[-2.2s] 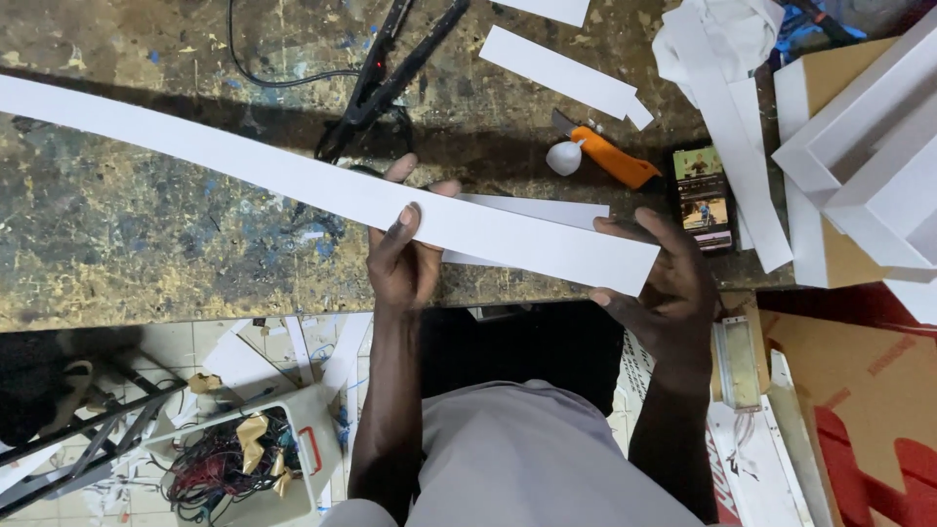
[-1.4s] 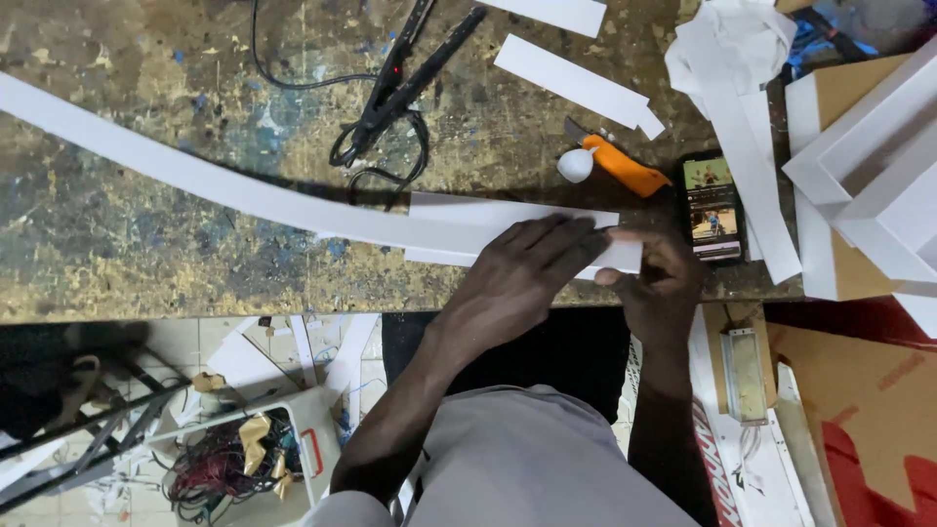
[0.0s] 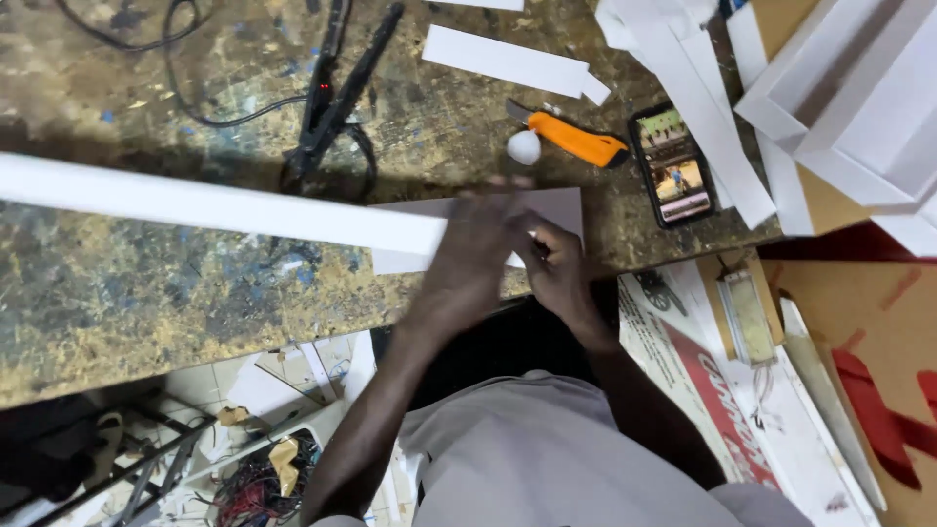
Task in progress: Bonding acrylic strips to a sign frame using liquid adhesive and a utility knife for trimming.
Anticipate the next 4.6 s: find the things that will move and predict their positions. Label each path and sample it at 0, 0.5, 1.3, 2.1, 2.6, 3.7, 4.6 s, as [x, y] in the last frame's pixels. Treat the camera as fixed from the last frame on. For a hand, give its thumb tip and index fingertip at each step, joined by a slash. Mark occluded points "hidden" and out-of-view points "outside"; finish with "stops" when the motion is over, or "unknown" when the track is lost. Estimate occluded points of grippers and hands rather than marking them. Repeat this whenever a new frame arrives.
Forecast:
long white strip: [249, 211] [211, 191] [189, 245] [68, 265] [115, 282] [128, 249] [171, 230]
rectangular white acrylic panel: [439, 234] [439, 234] [467, 230] [471, 196] [457, 318] [439, 277] [462, 259]
left hand: [513, 242]/[531, 212] [493, 246]/[510, 214] [451, 270]/[464, 262] [231, 297]/[236, 275] [325, 286]/[332, 262] [348, 270]/[358, 230] [367, 272]/[363, 224]
right hand: [513, 230]/[505, 221] [549, 225]/[546, 202] [518, 261]/[514, 220] [601, 246]/[578, 220] [534, 310]/[515, 304] [501, 249]/[495, 217] [544, 248]/[566, 203]

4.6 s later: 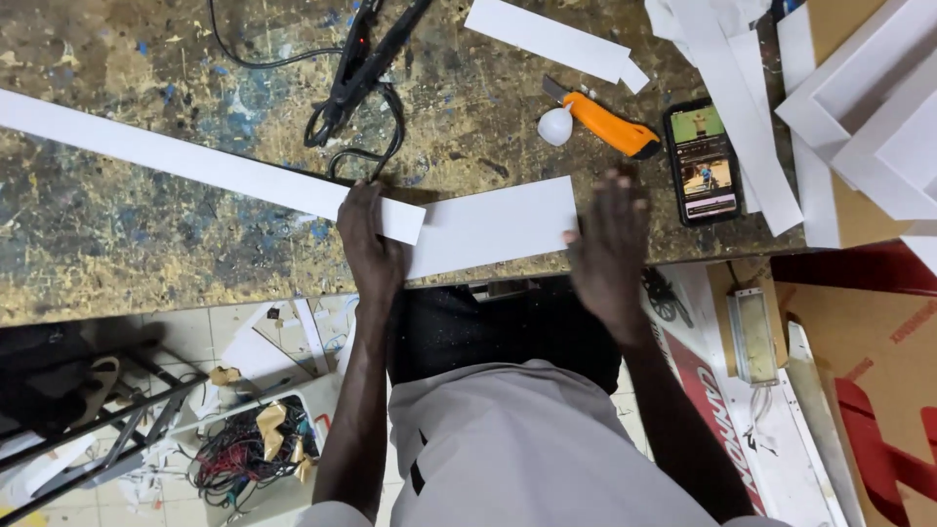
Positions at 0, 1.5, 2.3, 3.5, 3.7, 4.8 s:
long white strip: [190, 161] [227, 200] [230, 165] [259, 163] [261, 161] [268, 169]
rectangular white acrylic panel: [483, 228] [483, 228] [483, 228] [483, 228] [483, 228] [451, 201]
small white glue bottle: [555, 126] [554, 123] [538, 198] [538, 238] [539, 237] [563, 237]
left hand: [379, 233]/[381, 183] [470, 222]/[478, 203] [475, 184]/[484, 180] [487, 168]/[489, 166] [476, 172]/[482, 166] [516, 187]/[534, 170]
right hand: [560, 229]/[587, 186] [542, 142]/[569, 101] [525, 205]/[528, 192] [514, 238]/[517, 221] [515, 236]/[518, 221] [533, 224]/[539, 212]

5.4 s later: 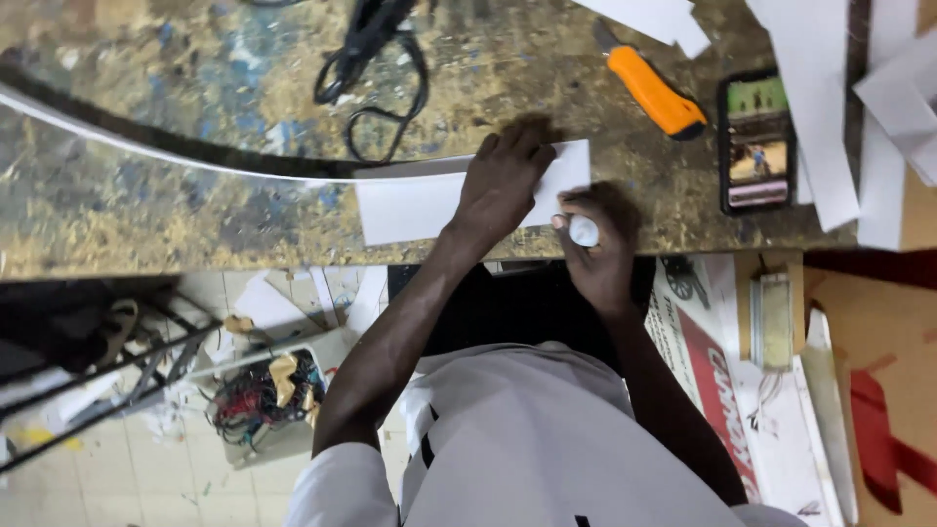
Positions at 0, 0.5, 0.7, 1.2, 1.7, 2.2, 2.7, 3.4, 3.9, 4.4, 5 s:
long white strip: [263, 174] [295, 151] [303, 150] [333, 124] [338, 110] [358, 92] [357, 95] [341, 120] [333, 130] [319, 142] [308, 149]
rectangular white acrylic panel: [457, 196] [479, 181] [484, 177] [484, 171] [480, 172] [471, 189] [464, 199] [462, 193] stops
small white glue bottle: [583, 231] [596, 211] [594, 214] [607, 204] [604, 206] [598, 223] [594, 231] [589, 217] [602, 204] [604, 203] [658, 179]
left hand: [530, 173]/[550, 158] [540, 160]/[570, 124] [533, 167]/[569, 126] [551, 153]/[586, 113] [564, 150]/[571, 130] [572, 137]/[572, 128] [572, 145]/[573, 132] [545, 162]/[568, 131] [549, 164]/[575, 126] [544, 168]/[571, 121] [544, 171]/[573, 121]
right hand: [553, 212]/[560, 204] [569, 193]/[575, 190] [569, 199]/[578, 189] [583, 184]/[591, 174] [579, 185]/[590, 168] [575, 205]/[585, 189] [566, 215]/[577, 198] [566, 202]/[578, 189] [585, 178]/[591, 175] [589, 184]/[592, 179] [633, 181]/[657, 151]

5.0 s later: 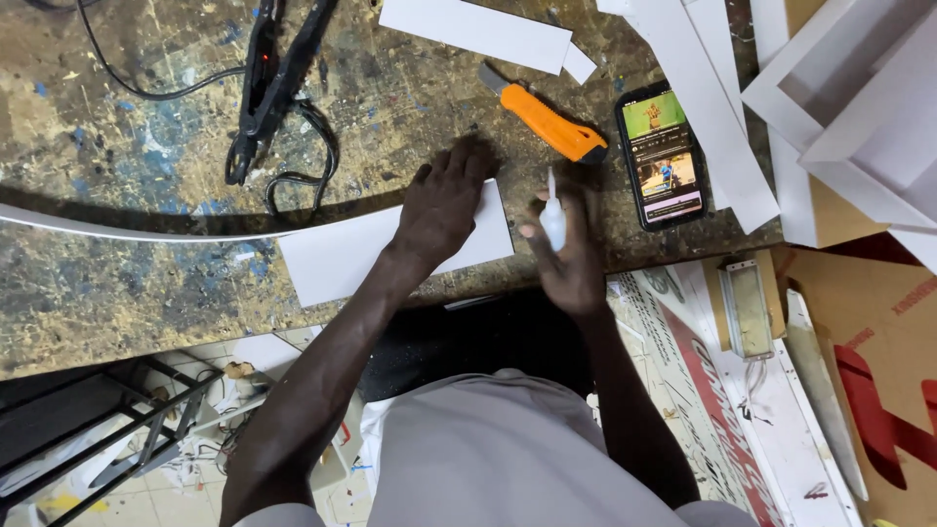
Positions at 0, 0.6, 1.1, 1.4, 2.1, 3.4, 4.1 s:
small white glue bottle: [553, 220] [555, 230] [533, 224] [530, 222] [529, 222] [559, 196] [542, 186]
right hand: [528, 225]/[549, 191] [538, 234]/[553, 205] [515, 218]/[531, 203] [515, 218]/[526, 206] [511, 220]/[522, 211] [547, 208]/[570, 175] [529, 188]/[547, 168]

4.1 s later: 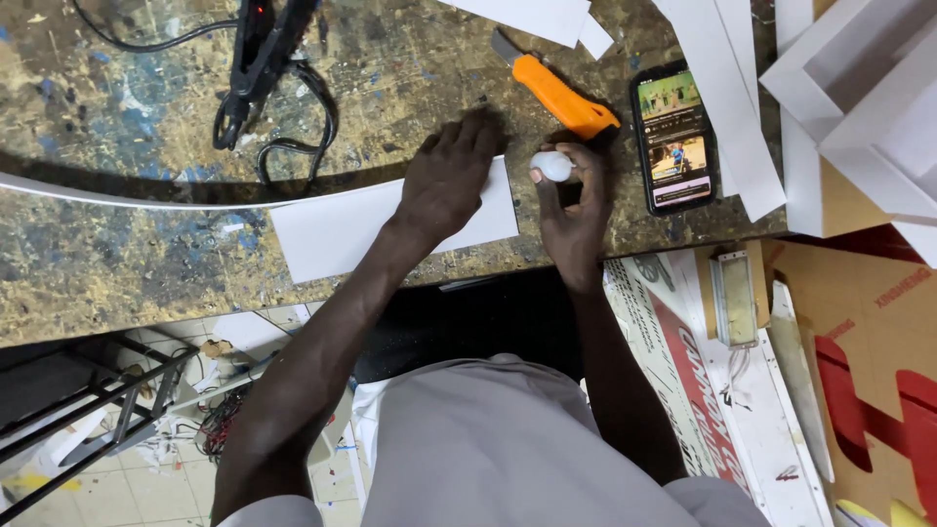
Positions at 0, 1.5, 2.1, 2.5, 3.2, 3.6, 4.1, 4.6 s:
left hand: [474, 181]/[491, 132] [474, 175]/[493, 123] [479, 175]/[488, 136] [496, 170]/[490, 130] [479, 181]/[487, 131] [475, 179]/[487, 128] [443, 191]/[459, 135] [438, 197]/[446, 143]
right hand: [538, 167]/[558, 146] [513, 197]/[512, 179] [505, 172]/[490, 153] [496, 169]/[492, 146] [499, 164]/[493, 150] [496, 151]/[485, 165] [494, 155]/[481, 154] [492, 154]/[470, 154]

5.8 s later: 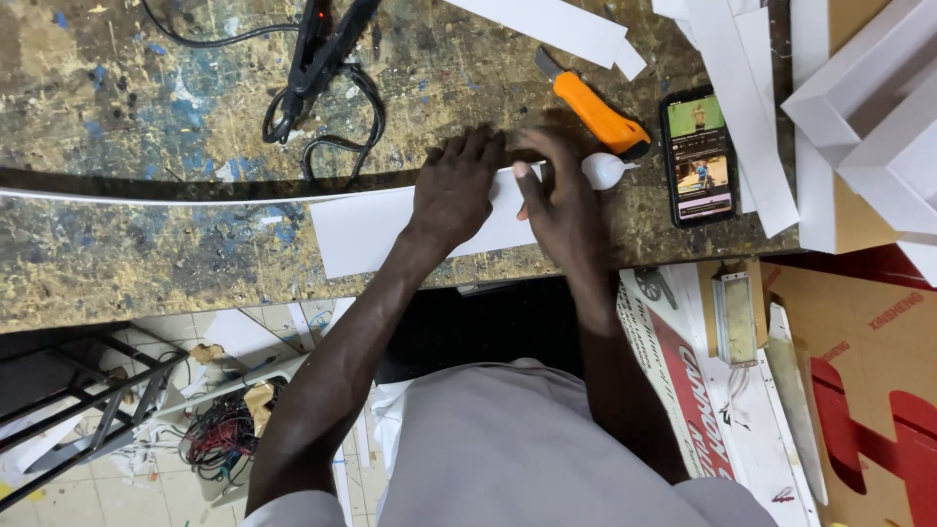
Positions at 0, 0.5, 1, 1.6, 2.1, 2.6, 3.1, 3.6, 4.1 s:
small white glue bottle: [602, 171] [602, 171] [577, 212] [546, 208] [544, 211] [547, 212] [570, 209] [555, 210] [582, 208]
right hand: [526, 167]/[526, 140] [586, 180]/[620, 168] [569, 218]/[595, 195] [530, 212]/[548, 198] [528, 211]/[546, 197] [528, 215]/[545, 201] [556, 207]/[575, 197] [538, 211]/[561, 198] [569, 213]/[595, 200]

